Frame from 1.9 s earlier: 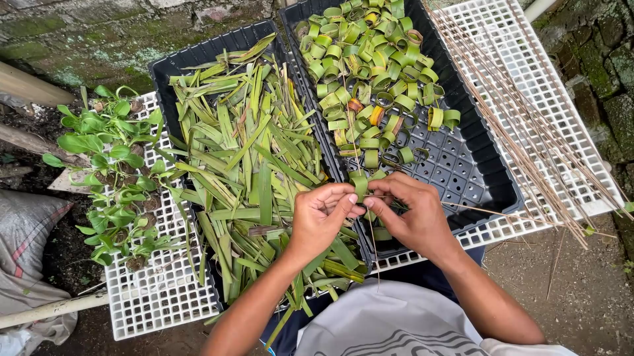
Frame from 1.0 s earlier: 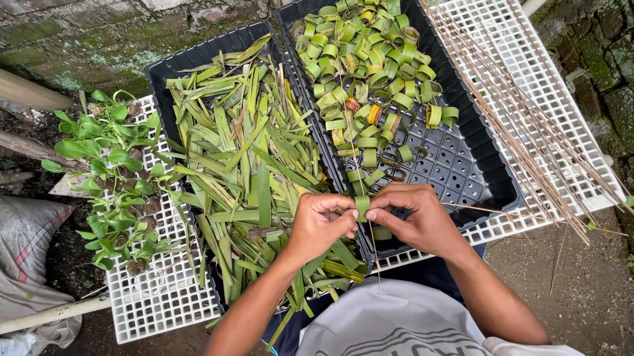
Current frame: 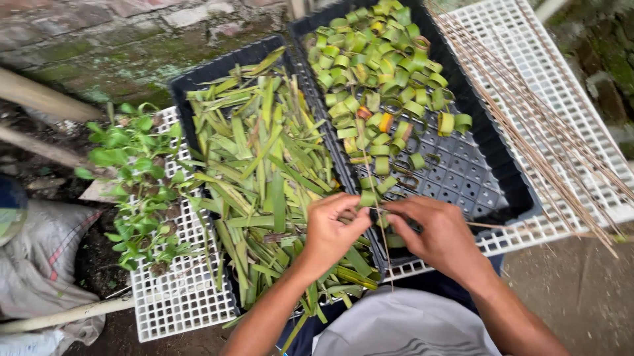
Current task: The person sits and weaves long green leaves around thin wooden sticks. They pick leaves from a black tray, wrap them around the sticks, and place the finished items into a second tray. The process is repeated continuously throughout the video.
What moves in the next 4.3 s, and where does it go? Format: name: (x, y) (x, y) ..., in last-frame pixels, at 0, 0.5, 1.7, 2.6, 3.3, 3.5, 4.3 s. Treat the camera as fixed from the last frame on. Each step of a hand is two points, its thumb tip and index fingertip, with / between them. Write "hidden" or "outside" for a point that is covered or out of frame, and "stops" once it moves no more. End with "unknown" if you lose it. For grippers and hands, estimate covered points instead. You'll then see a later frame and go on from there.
thin wooden stick: (475, 224) (462, 265) (483, 282) (382, 137) stops
rolled green leaf ring: (368, 199) (384, 233) (393, 186) hidden hidden hidden hidden
green leaf strip: hidden hidden hidden (265, 167) (326, 224) (314, 208) hidden
left hand: (368, 210)/(371, 204) (377, 251)/(383, 246) (375, 205)/(400, 191) (262, 166)/(267, 173) (301, 212)/(301, 226) (321, 225)/(320, 232) (287, 259)/(283, 246)
right hand: (392, 214)/(383, 211) (414, 254)/(408, 250) (450, 259)/(444, 273) (403, 305)/(401, 304) (362, 228)/(362, 228) (357, 227)/(357, 229) (367, 271)/(354, 252)

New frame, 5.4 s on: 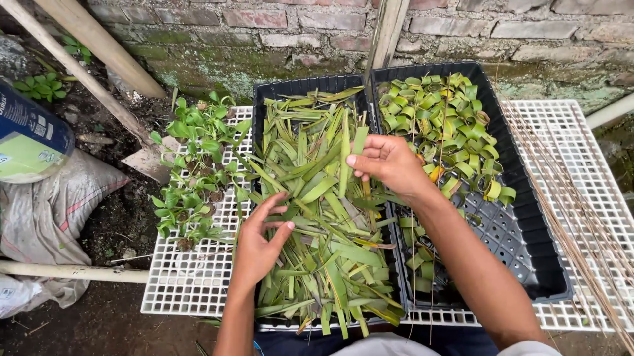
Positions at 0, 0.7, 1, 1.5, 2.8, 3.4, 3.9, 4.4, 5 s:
bunch of green leaf strips: (319, 203) (319, 203) (319, 203) (319, 203) (316, 190) (307, 157) (318, 197) stops
bright green leaf strip: hidden hidden hidden hidden hidden hidden (296, 173) (310, 182) (306, 188)
left hand: (289, 224)/(283, 194) (282, 236)/(279, 210) (292, 237)/(283, 210) (299, 263)/(272, 228) (304, 215)/(269, 178) (366, 270)/(355, 234) (282, 240)/(260, 207) (335, 253)/(322, 224) (319, 248)/(313, 242)
right hand: (353, 160)/(349, 155) (350, 201)/(337, 194) (365, 166)/(361, 152) (358, 240)/(363, 189) (336, 171)/(336, 134) (323, 194)/(262, 173) (347, 153)/(345, 137) (330, 184)/(325, 180) (317, 198)/(321, 189)

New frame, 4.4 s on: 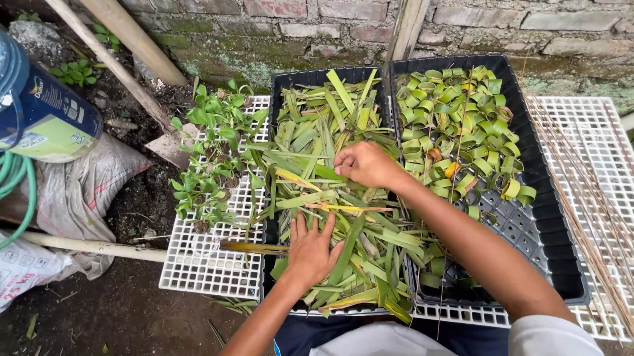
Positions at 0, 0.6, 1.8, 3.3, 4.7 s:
bright green leaf strip: (322, 171) (318, 177) (326, 187) (385, 218) (386, 224)
left hand: (344, 241)/(333, 213) (329, 236)/(323, 230) (319, 172)/(323, 172) (374, 216)/(384, 214) (374, 219)/(385, 217)
right hand: (341, 173)/(337, 170) (328, 188)/(333, 178) (380, 169)/(377, 170) (387, 228)/(396, 203) (385, 232)/(399, 212)

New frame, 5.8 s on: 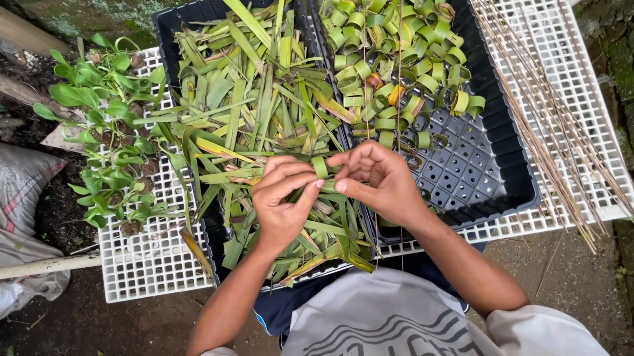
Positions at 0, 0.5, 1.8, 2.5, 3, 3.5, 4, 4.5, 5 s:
thin wooden stick: (399, 124) (399, 124) (472, 193) (477, 194) (485, 193) (475, 169) (477, 167) (479, 170) (480, 172)
bright green leaf strip: (320, 167) (335, 177) (343, 171) (355, 183) (355, 174) (354, 176) (360, 189) stops
left hand: (320, 177)/(322, 177) (335, 188)/(338, 181) (339, 182)/(346, 170) (347, 190)/(357, 188) (346, 187)/(350, 181) (348, 185)/(351, 182) (355, 197)/(359, 195) (356, 198)/(361, 197) (354, 195)/(360, 189)
right hand: (335, 186)/(348, 168) (407, 270)/(404, 268) (357, 183)/(356, 187) (361, 191)/(359, 196) (370, 183)/(364, 185) (365, 180)/(358, 184) (363, 194)/(363, 202) (368, 197)/(363, 194) (370, 187)/(365, 191)

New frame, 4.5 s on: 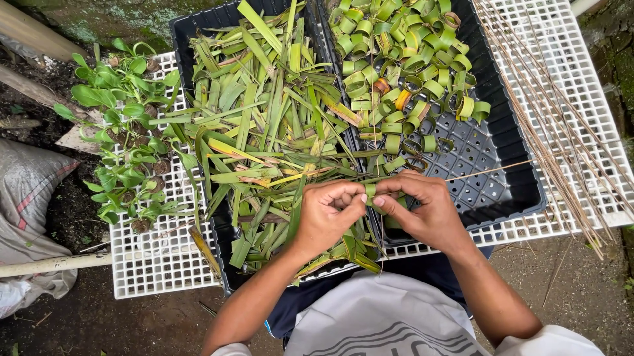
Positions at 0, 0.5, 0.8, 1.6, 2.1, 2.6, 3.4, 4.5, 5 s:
thin wooden stick: (485, 172) (486, 174) (494, 177) (490, 180) (491, 180) (473, 259) (504, 274) (478, 222) (466, 222)
bright green leaf strip: (371, 192) (367, 188) (365, 185) (363, 190) (361, 186) (343, 175) (402, 248) (397, 203) (398, 207)
left hand: (364, 197)/(369, 197) (361, 195)/(367, 190) (366, 196)/(365, 185) (362, 190)/(371, 186) (361, 191)/(370, 186) (351, 180)/(351, 178) (416, 262)/(417, 260) (384, 191)/(405, 187) (286, 148)/(294, 138)
right hand: (376, 197)/(371, 194) (378, 187)/(373, 191) (377, 190)/(371, 192) (376, 197)/(372, 192) (377, 195)/(372, 189) (391, 213)/(384, 194) (460, 269)/(457, 248) (459, 212)/(452, 212) (462, 219)/(443, 215)

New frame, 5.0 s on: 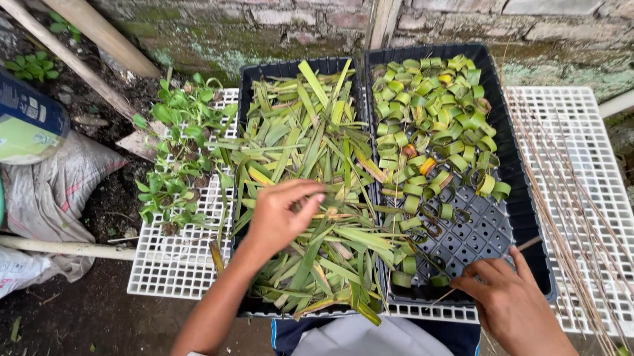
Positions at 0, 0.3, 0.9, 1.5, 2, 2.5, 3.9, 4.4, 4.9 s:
thin wooden stick: (475, 297) (453, 266) (456, 215) (430, 243) stops
long green leaf strip: hidden (356, 237) (365, 234) (362, 181) (373, 196) (364, 200) (361, 191) (371, 195) (375, 198)
left hand: (319, 195)/(327, 188) (289, 212)/(293, 206) (350, 236)/(353, 235) (354, 170)/(357, 165) (366, 181)/(366, 178) (360, 182)/(363, 180) (351, 178)/(359, 174) (356, 190)/(369, 189) (361, 194)/(372, 195)
right hand: (470, 292)/(452, 284) (438, 277)/(415, 266) (413, 121)/(404, 114) (384, 170)/(374, 167) (374, 174)/(369, 172) (378, 171)/(375, 171) (365, 199)/(366, 176) (373, 207)/(379, 180) (374, 200)/(383, 178)

